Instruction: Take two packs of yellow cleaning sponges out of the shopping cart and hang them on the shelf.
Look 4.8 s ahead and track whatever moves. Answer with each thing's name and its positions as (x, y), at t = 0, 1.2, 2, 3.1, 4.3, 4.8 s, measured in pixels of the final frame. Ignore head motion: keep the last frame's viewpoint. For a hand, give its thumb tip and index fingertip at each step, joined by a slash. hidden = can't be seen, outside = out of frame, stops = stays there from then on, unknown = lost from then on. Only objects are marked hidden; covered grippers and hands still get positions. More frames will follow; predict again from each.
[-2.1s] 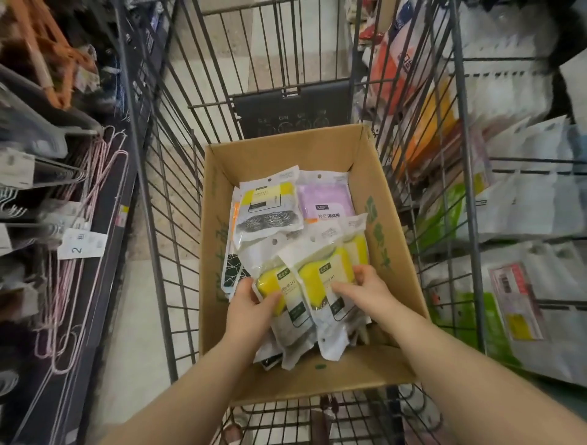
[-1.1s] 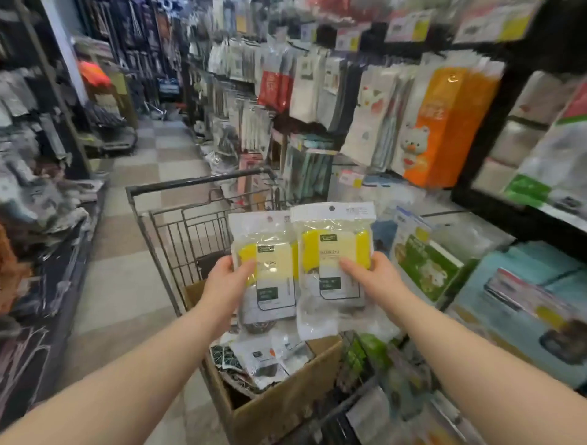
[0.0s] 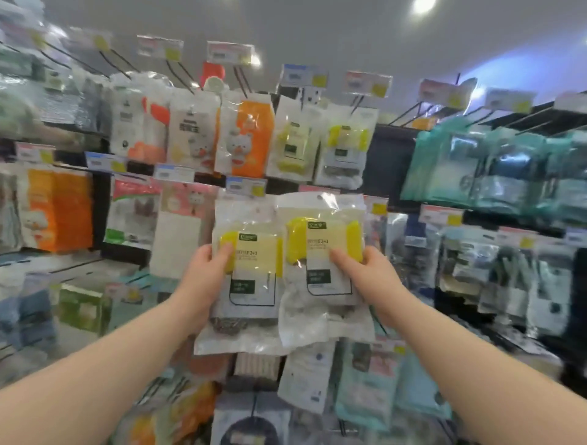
yellow cleaning sponge pack: (323, 268) (360, 161) (360, 143) (357, 138) (355, 150) (356, 152)
yellow cleaning sponge pack: (246, 273) (293, 168) (297, 158) (292, 158) (298, 151) (308, 149)
left hand: (228, 240)/(232, 246) (283, 141)/(283, 150) (285, 127)/(284, 134) (277, 130)/(278, 134) (284, 124)/(285, 130) (297, 122)/(299, 128)
right hand: (331, 246)/(339, 249) (363, 139)/(368, 152) (363, 126)/(371, 132) (360, 123)/(369, 129) (352, 134)/(362, 142) (356, 124)/(370, 126)

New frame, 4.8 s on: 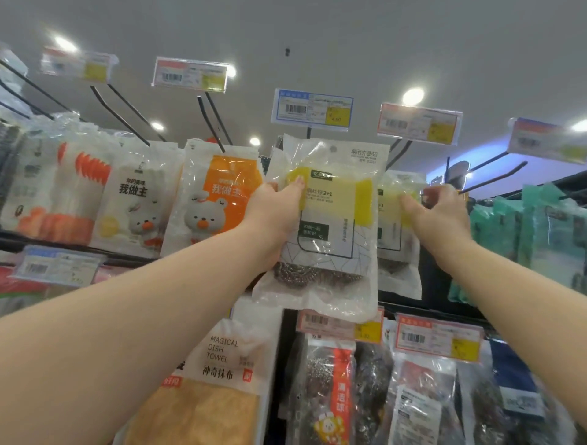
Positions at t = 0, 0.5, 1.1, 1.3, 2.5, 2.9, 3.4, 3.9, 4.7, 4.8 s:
yellow cleaning sponge pack: (326, 228) (398, 235) (408, 217) (411, 210) (380, 228) (385, 229) (372, 232) stops
left hand: (300, 178)/(303, 190) (368, 214)/(353, 200) (385, 189)/(371, 177) (386, 181)/(373, 171) (367, 210)/(350, 205) (351, 202)/(330, 192) (130, 300)/(122, 299) unknown
right hand: (399, 188)/(418, 193) (426, 192)/(419, 203) (445, 176)/(437, 189) (446, 167)/(437, 182) (396, 212)/(401, 211) (401, 207)/(416, 189) (154, 291)/(160, 281) outside unknown

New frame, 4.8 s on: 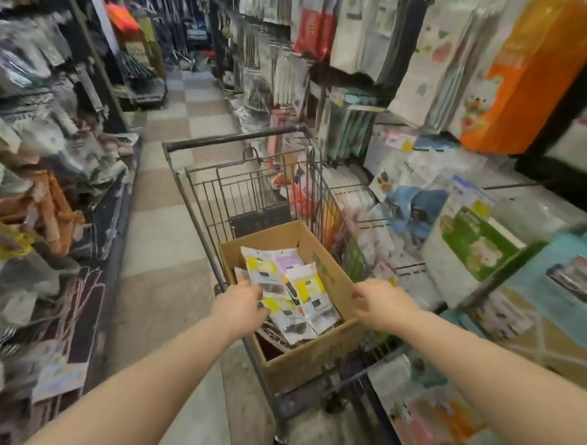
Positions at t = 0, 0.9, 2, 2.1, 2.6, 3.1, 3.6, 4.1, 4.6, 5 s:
yellow cleaning sponge pack: (312, 297) (311, 293) (314, 294) (318, 288) (342, 265) (474, 325) hidden hidden hidden hidden
yellow cleaning sponge pack: (288, 318) (289, 318) (282, 322) (280, 321) (276, 291) (372, 293) hidden hidden hidden hidden
left hand: (269, 306)/(262, 297) (283, 307)/(269, 305) (272, 309)/(258, 311) (270, 308)/(263, 309) (271, 277)/(262, 269) (367, 270)/(368, 258) unknown
right hand: (353, 306)/(349, 293) (319, 287)/(321, 285) (310, 288)/(321, 280) (313, 280)/(323, 274) (341, 255)/(353, 251) (484, 303)/(504, 299) unknown

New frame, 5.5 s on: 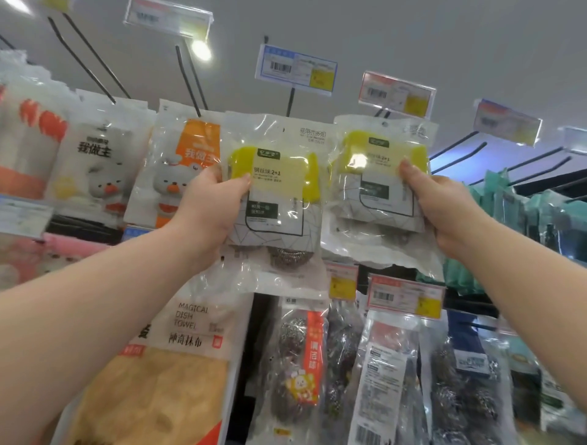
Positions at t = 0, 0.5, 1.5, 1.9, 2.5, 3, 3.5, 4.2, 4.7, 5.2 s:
yellow cleaning sponge pack: (382, 193) (380, 178) (376, 195) hidden hidden hidden hidden hidden hidden hidden
yellow cleaning sponge pack: (271, 204) (276, 196) (299, 191) (341, 199) (382, 197) (386, 183) (378, 190) (359, 199) (361, 192) (361, 192)
left hand: (246, 174)/(255, 168) (249, 164)/(261, 159) (278, 158)/(283, 155) (320, 169)/(326, 167) (357, 174)/(351, 160) (363, 153)/(367, 148) (352, 161)/(355, 155) (343, 185)/(331, 168) (342, 194)/(317, 170) (193, 226)/(170, 213)
right hand: (396, 154)/(394, 179) (394, 143)/(397, 167) (372, 174)/(400, 176) (394, 155)/(402, 151) (410, 159)/(399, 169) (417, 141)/(416, 154) (402, 152)/(397, 165) (376, 170)/(384, 171) (385, 192)/(399, 181) (249, 233)/(247, 226)

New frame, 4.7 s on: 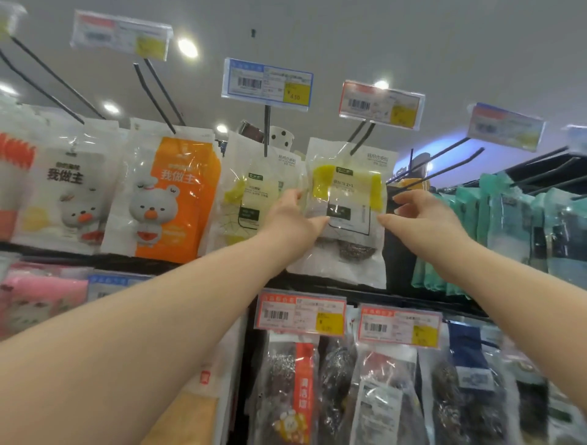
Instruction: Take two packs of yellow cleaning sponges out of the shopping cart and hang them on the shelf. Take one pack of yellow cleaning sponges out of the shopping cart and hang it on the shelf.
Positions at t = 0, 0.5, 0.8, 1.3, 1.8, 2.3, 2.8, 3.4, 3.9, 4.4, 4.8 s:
yellow cleaning sponge pack: hidden hidden hidden hidden hidden hidden hidden hidden hidden outside (484, 354)
left hand: (328, 213)/(302, 186) (157, 275)/(135, 256) outside unknown
right hand: (375, 208)/(390, 192) (220, 278)/(220, 266) outside unknown

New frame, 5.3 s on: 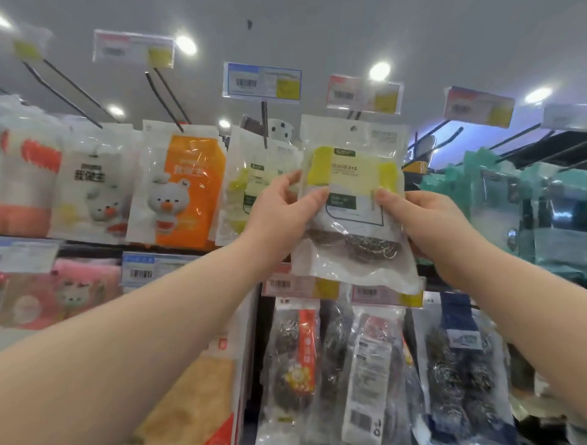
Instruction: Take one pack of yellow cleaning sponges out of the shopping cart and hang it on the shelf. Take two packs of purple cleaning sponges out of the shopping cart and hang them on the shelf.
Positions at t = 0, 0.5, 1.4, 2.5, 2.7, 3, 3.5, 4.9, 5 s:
yellow cleaning sponge pack: (354, 202) (353, 192) (348, 191) (371, 194) (371, 194) hidden hidden hidden hidden
left hand: (323, 192)/(307, 174) (331, 176)/(320, 158) (331, 183)/(310, 162) (244, 214)/(224, 203) (113, 279)/(83, 267) outside unknown
right hand: (374, 189)/(371, 208) (378, 172)/(377, 187) (360, 181)/(362, 189) (270, 209)/(267, 191) (164, 284)/(161, 251) outside unknown

